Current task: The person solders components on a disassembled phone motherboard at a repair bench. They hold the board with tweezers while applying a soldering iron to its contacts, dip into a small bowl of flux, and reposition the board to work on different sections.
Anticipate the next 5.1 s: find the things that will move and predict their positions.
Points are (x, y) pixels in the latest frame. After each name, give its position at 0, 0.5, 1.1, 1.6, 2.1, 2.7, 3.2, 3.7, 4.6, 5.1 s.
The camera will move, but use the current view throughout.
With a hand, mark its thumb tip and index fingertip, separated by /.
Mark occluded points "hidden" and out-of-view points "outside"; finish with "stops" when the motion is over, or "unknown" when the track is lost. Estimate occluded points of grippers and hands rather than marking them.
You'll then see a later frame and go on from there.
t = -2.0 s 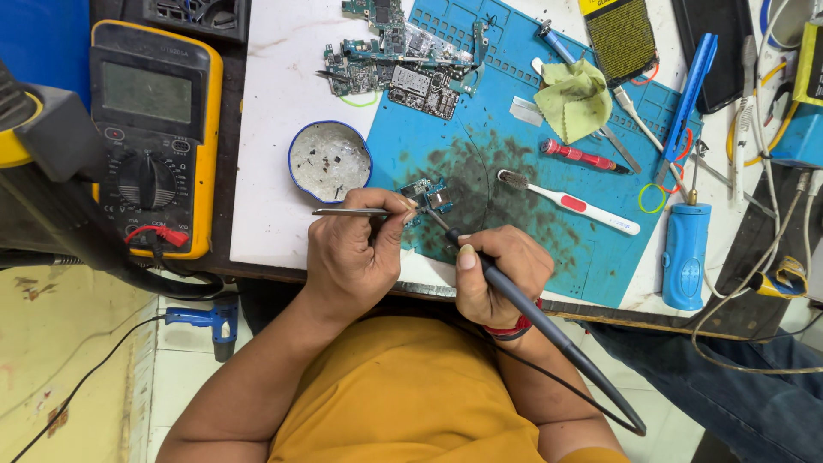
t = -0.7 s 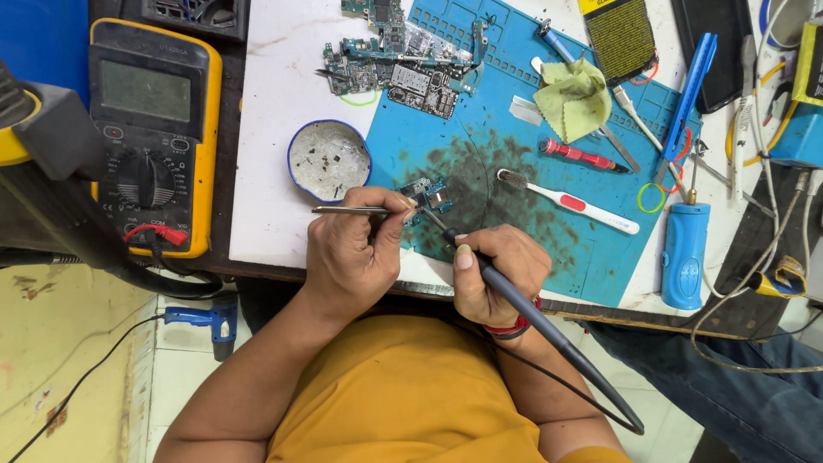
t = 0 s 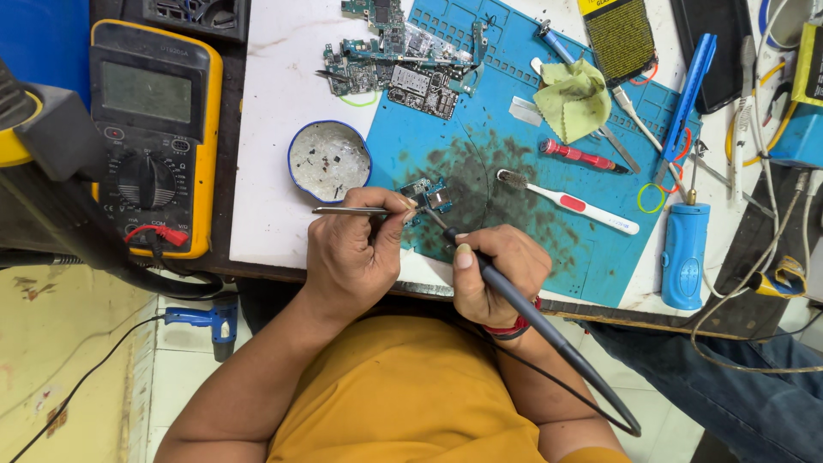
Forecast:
dark grey soldering iron: (502, 284) (499, 279) (454, 236) (502, 247) (515, 279) stops
metal tweezers: (360, 210) (345, 213) (355, 210) (356, 213) (374, 221) stops
right hand: (463, 241)/(469, 240) (470, 230)/(475, 214) (413, 242)/(432, 182) (473, 222)/(502, 188) (472, 236)/(481, 237) stops

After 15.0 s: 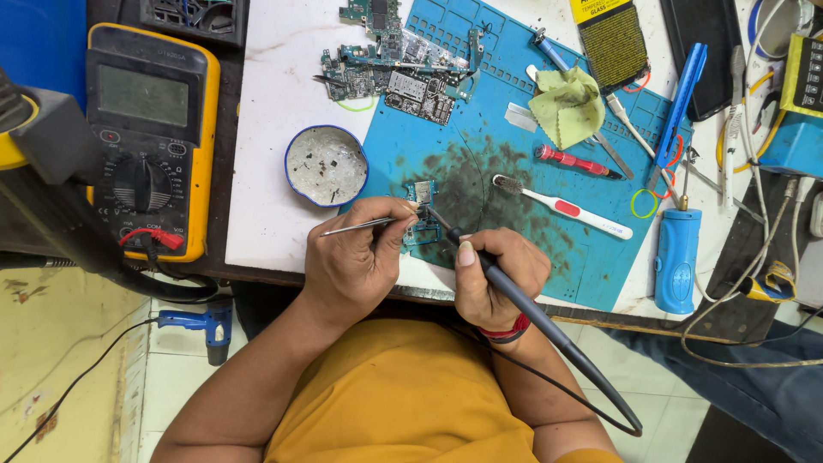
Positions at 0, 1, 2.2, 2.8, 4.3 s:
dark grey soldering iron: (505, 287) (505, 288) (449, 269) (534, 259) (514, 261)
metal tweezers: (366, 224) (366, 223) (314, 227) (347, 198) (362, 196)
small teal phone motherboard: (420, 213) (420, 214) (422, 236) (439, 205) (431, 200)
left hand: (411, 217)/(401, 209) (412, 218)/(401, 210) (371, 225)/(358, 210) (403, 200)/(395, 189) (405, 194)/(394, 190)
right hand: (468, 241)/(473, 246) (465, 243)/(473, 246) (421, 262)/(431, 215) (490, 221)/(506, 204) (465, 221)/(472, 224)

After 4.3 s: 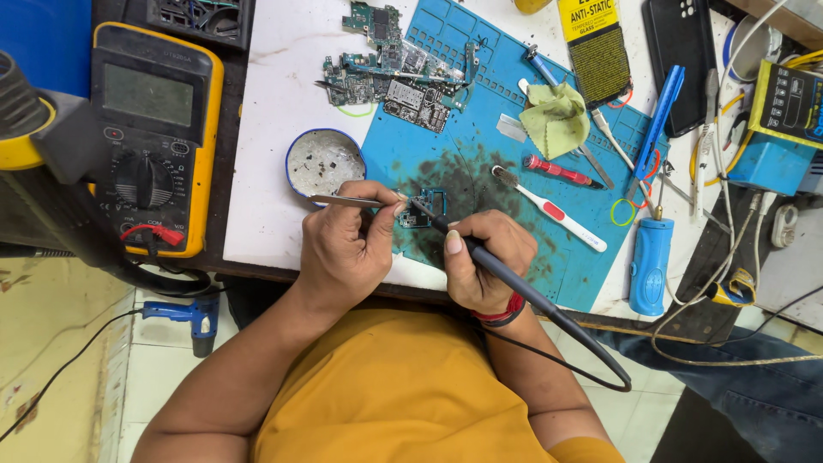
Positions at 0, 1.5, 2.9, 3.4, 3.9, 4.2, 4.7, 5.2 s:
dark grey soldering iron: (496, 268) (492, 265) (491, 266) (492, 265) (487, 255) (455, 239) (464, 245) (489, 288)
metal tweezers: (358, 203) (354, 202) (354, 202) (354, 202) (338, 203) stops
left hand: (398, 202)/(388, 198) (397, 201)/(386, 197) (396, 202)/(385, 196) (396, 201)/(385, 197) (390, 200)/(379, 191) (389, 201)/(377, 194) (386, 206)/(375, 200) (382, 200)/(373, 196)
right hand: (453, 229)/(460, 232) (451, 227)/(459, 231) (450, 230)/(457, 231) (450, 228)/(458, 231) (457, 217)/(462, 201) (414, 236)/(443, 188) (439, 224)/(466, 190) (447, 249)/(452, 248)

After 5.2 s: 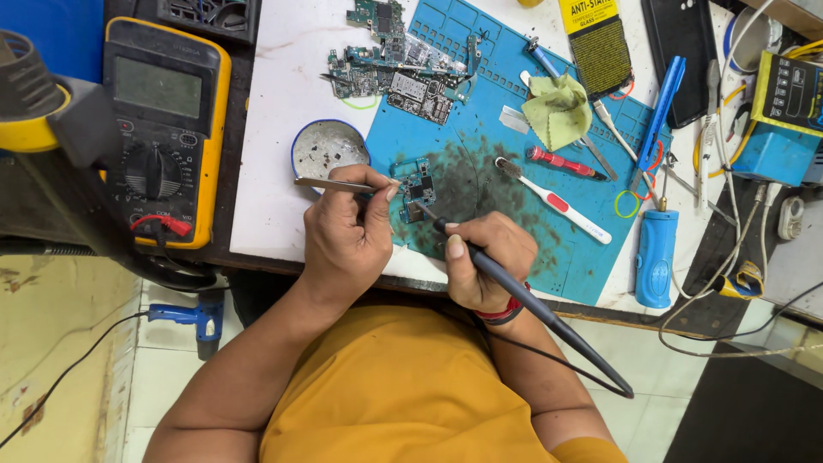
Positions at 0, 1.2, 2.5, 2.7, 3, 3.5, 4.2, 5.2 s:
dark grey soldering iron: (498, 273) (486, 265) (484, 266) (485, 266) (487, 266) (486, 265) (483, 266) (509, 260)
right hand: (455, 234)/(460, 233) (443, 224)/(447, 224) (445, 224)/(447, 224) (446, 224)/(448, 224) (446, 222)/(448, 223) (445, 224)/(448, 222) (445, 225)/(447, 223) (476, 224)/(485, 218)

